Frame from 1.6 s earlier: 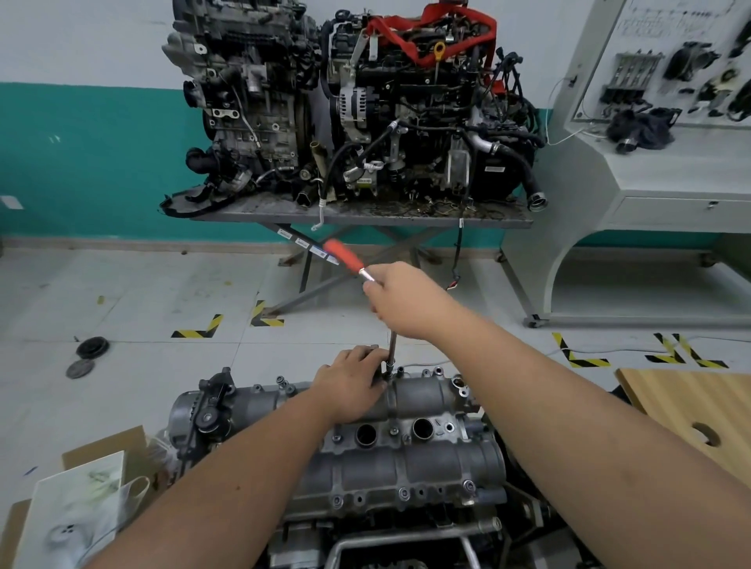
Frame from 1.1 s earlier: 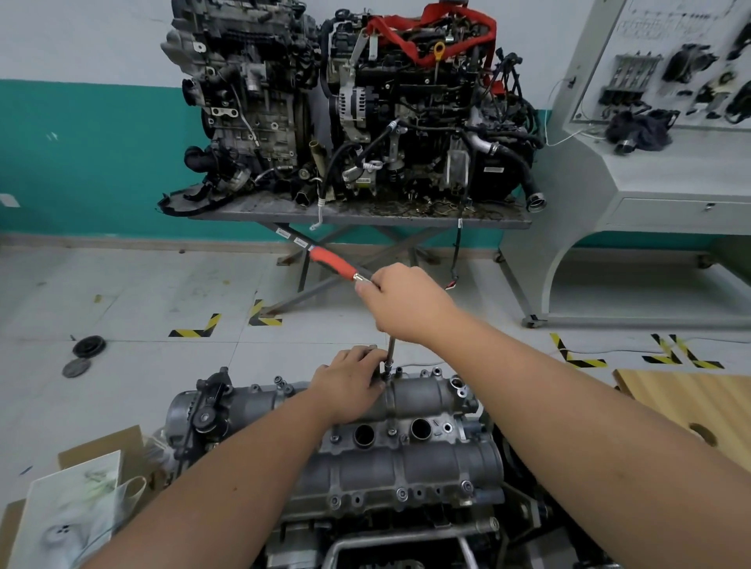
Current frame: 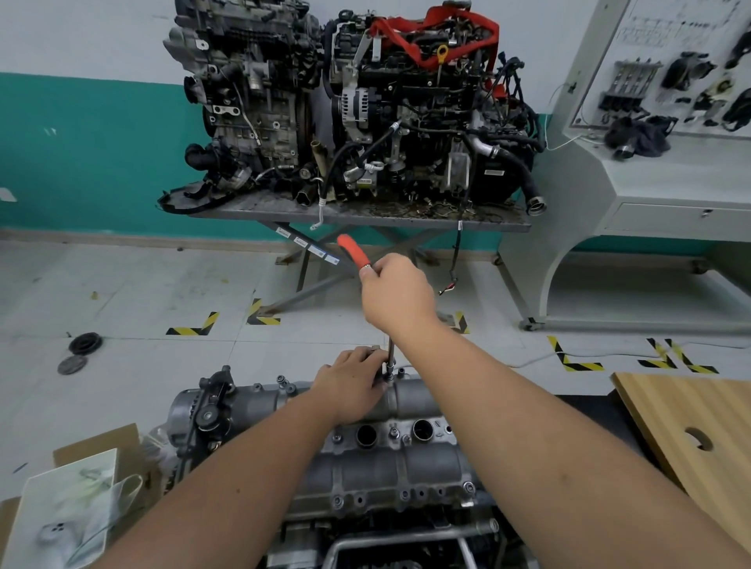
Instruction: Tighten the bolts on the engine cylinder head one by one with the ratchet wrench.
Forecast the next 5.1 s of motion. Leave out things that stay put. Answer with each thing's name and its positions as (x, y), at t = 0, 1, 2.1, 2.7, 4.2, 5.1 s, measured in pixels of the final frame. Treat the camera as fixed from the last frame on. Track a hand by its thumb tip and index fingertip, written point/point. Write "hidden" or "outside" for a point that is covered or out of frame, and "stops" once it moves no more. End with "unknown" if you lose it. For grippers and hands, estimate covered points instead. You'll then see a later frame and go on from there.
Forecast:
red-handled ratchet wrench with extension: (365, 264) (346, 285) (361, 273) (417, 261) (359, 266) (352, 281)
right hand: (364, 265)/(368, 281) (343, 286)/(379, 296) (380, 302)/(370, 302) (401, 264)/(396, 269) (356, 270)/(364, 294) (387, 292)/(356, 312)

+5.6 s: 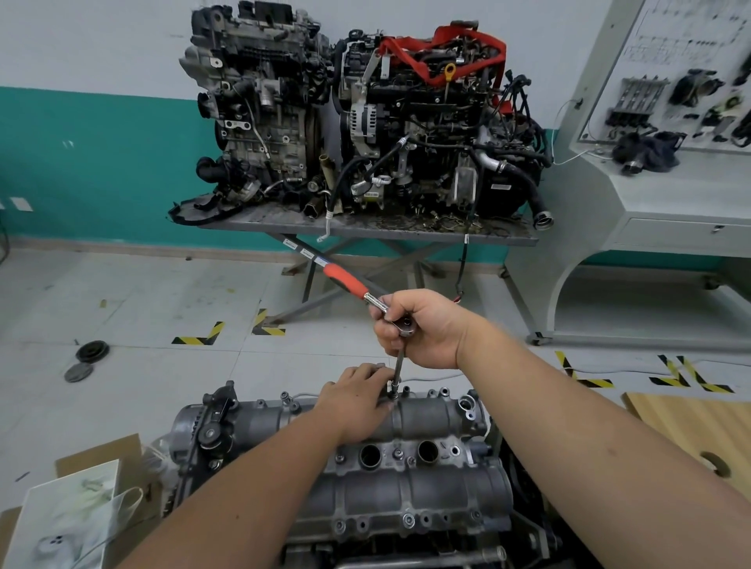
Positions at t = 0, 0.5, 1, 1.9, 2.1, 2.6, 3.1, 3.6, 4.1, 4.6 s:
red-handled ratchet wrench with extension: (364, 293) (426, 339) (355, 324) (426, 287) (458, 346) (359, 341) (391, 280) (452, 351) (434, 354) (346, 327)
left hand: (391, 399)/(394, 373) (393, 404)/(389, 375) (383, 333)/(376, 311) (400, 304)/(405, 305) (452, 335)/(423, 331) (389, 297)/(418, 296) (407, 303)/(415, 314) (443, 350)/(414, 336) (450, 337)/(400, 336) (385, 297)/(430, 322)
right hand: (386, 321)/(378, 317) (387, 297)/(376, 279) (394, 322)/(386, 290) (391, 377)/(396, 382) (396, 368)/(388, 366) (396, 373)/(397, 375) (387, 368)/(385, 362) (397, 360)/(394, 345) unknown

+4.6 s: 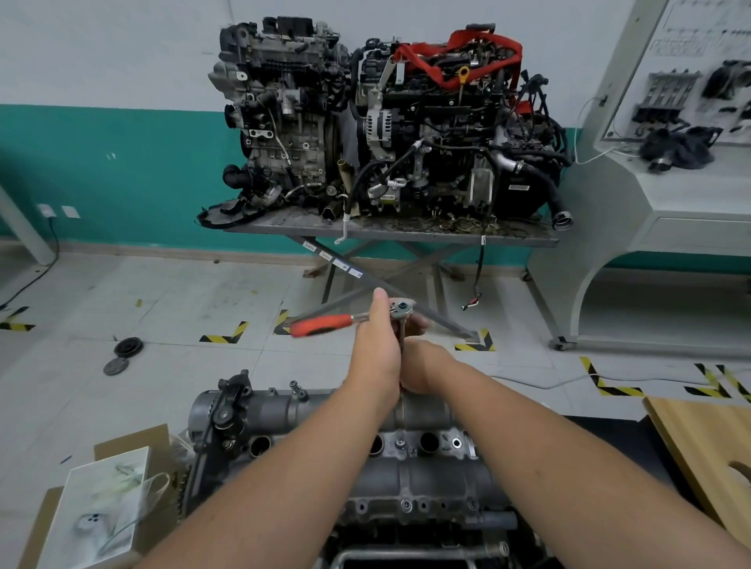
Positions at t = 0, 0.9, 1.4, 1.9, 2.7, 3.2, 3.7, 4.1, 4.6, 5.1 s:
red-handled ratchet wrench with extension: (350, 319) (443, 282) (454, 324) (367, 344) (446, 294) (400, 357) (347, 326) (374, 279) (446, 309) (355, 323)
left hand: (383, 288)/(427, 313) (378, 317)/(387, 325) (406, 389)/(396, 367) (391, 368)/(394, 360) (401, 367)/(390, 375) (392, 379)/(393, 378) (399, 367)/(388, 372) (402, 373)/(387, 377) (402, 371)/(385, 376) (391, 365)/(391, 365)
right hand: (395, 363)/(397, 361) (393, 290)/(410, 282) (413, 295)/(395, 281) (396, 320)/(391, 315) (398, 288)/(415, 295) (387, 311)/(372, 293) (365, 314)/(375, 314) (375, 305)/(376, 316) (399, 281)/(385, 279) (392, 313)/(395, 299)

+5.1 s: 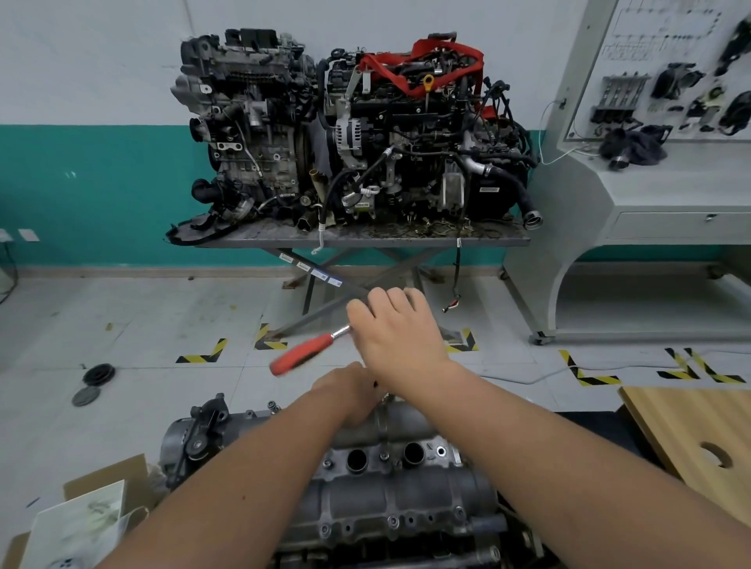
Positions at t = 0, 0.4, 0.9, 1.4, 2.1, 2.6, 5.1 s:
red-handled ratchet wrench with extension: (331, 338) (322, 318) (425, 324) (342, 342) (365, 287) (406, 290) (324, 329)
left hand: (371, 377)/(371, 377) (380, 378)/(368, 384) (383, 382)/(367, 389) (381, 380)/(371, 380) (363, 342)/(366, 335) (401, 299)/(400, 301) (355, 303)/(392, 310)
right hand: (367, 326)/(369, 312) (333, 313)/(357, 335) (378, 298)/(365, 294) (371, 328)/(372, 311) (358, 305)/(351, 313) (390, 314)/(374, 314) (373, 388)/(375, 382)

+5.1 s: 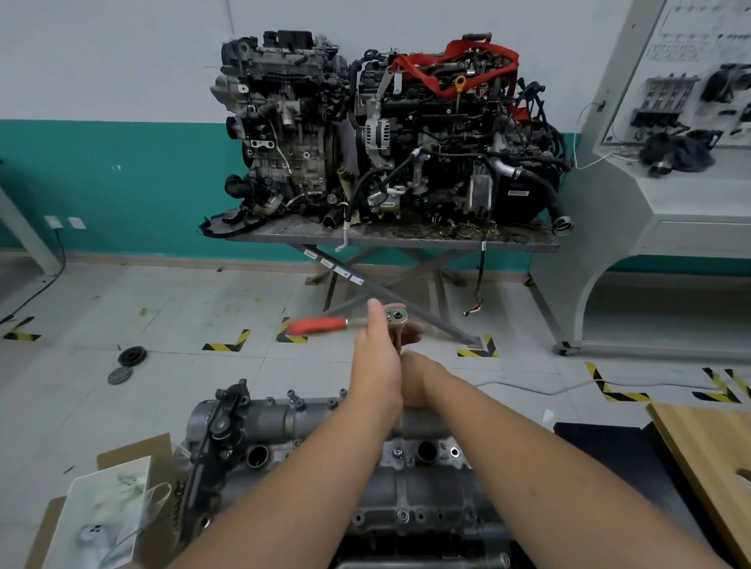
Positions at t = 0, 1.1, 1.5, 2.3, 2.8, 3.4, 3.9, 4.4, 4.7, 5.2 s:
red-handled ratchet wrench with extension: (345, 323) (418, 365) (347, 311) (454, 329) (367, 354) (359, 294) (452, 347) (342, 320) (355, 299) (443, 302)
left hand: (377, 298)/(413, 307) (442, 340)/(418, 321) (376, 301)/(399, 314) (435, 324)/(417, 336) (388, 311)/(407, 299) (389, 308)/(397, 320) (434, 333)/(415, 336) (372, 299)/(406, 313) (386, 303)/(400, 315) (426, 310)/(410, 322)

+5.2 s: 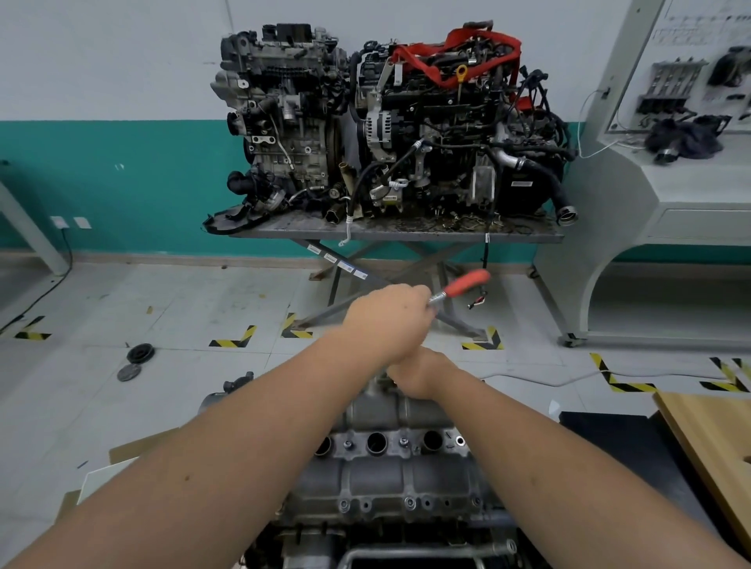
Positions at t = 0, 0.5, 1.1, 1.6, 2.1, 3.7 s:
red-handled ratchet wrench with extension: (447, 292) (366, 334) (363, 289) (457, 315) (378, 349) (357, 341)
left hand: (430, 300)/(414, 312) (391, 295)/(410, 291) (395, 297)/(401, 306) (437, 319)/(415, 325) (406, 305)/(407, 288) (388, 300)/(412, 288)
right hand: (398, 365)/(397, 371) (390, 375)/(395, 373) (396, 369)/(400, 373) (399, 368)/(395, 377) (390, 369)/(392, 358) (389, 380)/(392, 377)

